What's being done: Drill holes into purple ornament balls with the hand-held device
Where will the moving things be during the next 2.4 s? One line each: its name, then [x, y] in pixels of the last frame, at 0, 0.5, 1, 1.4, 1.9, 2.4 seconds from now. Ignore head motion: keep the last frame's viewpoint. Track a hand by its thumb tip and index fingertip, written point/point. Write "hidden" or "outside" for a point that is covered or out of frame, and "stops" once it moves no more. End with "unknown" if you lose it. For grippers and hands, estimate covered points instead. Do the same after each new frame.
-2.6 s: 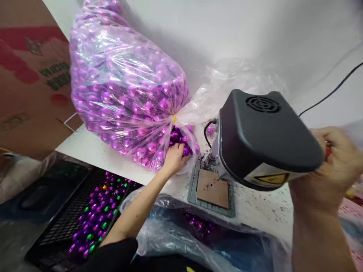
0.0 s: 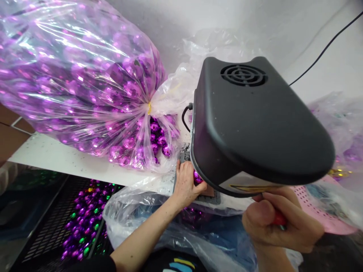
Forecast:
red-tipped drill press lever: [278, 219] [273, 210] [269, 202] [332, 148] [324, 146] [326, 147]
purple ornament ball: [198, 178] [198, 176] [199, 176] [196, 208] hidden hidden
purple ornament ball: hidden hidden hidden hidden [161, 143] [189, 178]
left hand: [207, 181]/[202, 173] [207, 181]/[203, 171] [208, 182]/[203, 169] [202, 219]/[202, 195] [176, 151]/[171, 144] [193, 184]/[187, 166]

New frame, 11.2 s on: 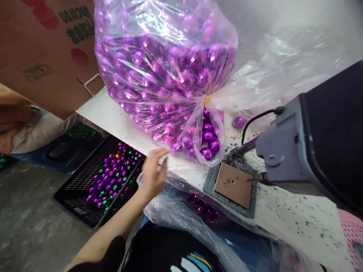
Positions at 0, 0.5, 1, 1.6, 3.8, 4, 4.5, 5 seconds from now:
purple ornament ball: hidden [210, 147] [229, 177] [240, 180] [239, 183] [236, 200] hidden hidden
purple ornament ball: hidden hidden hidden hidden hidden hidden [207, 137] [229, 177]
left hand: [165, 156]/[169, 150] [209, 153]/[213, 141] [232, 175]/[230, 172] [244, 186]/[243, 173] [243, 192]/[243, 178] [238, 209]/[243, 188] [210, 149]/[215, 137] [233, 178]/[233, 168]

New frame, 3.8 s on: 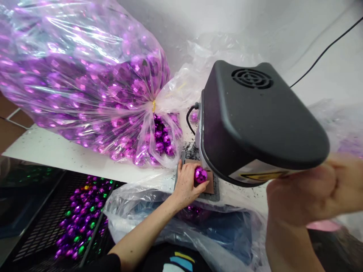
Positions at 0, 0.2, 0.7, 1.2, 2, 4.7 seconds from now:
red-tipped drill press lever: hidden hidden [331, 151] [320, 126] [319, 127] [337, 163]
purple ornament ball: [200, 175] [198, 193] hidden hidden hidden hidden
purple ornament ball: hidden hidden [166, 142] [186, 175] [199, 176] [199, 172]
left hand: [205, 182]/[202, 170] [202, 201]/[201, 180] [171, 152]/[174, 139] [187, 176]/[190, 165] [206, 180]/[201, 170] [205, 179]/[200, 168]

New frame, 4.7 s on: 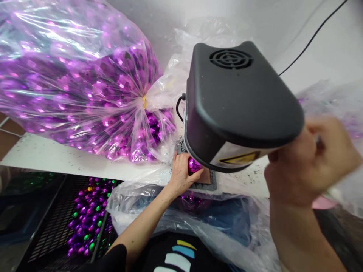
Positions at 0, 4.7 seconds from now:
large clear bag of purple balls: [79, 79] [11, 76]
red-tipped drill press lever: [318, 141] [292, 112]
left hand: [200, 171]/[195, 161] [84, 138]/[71, 136]
right hand: [276, 135]/[261, 136] [157, 220]/[151, 199]

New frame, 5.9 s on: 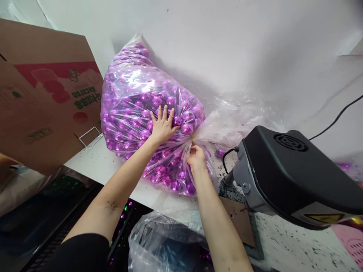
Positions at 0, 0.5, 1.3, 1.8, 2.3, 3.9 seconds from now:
large clear bag of purple balls: [152, 121] [153, 118] [156, 116] [158, 119] [154, 118] [170, 126]
left hand: [178, 125]/[174, 109] [181, 131]/[187, 129] [185, 185]/[183, 187] [207, 191]/[211, 184] [200, 166]/[198, 162] [234, 217]/[231, 203]

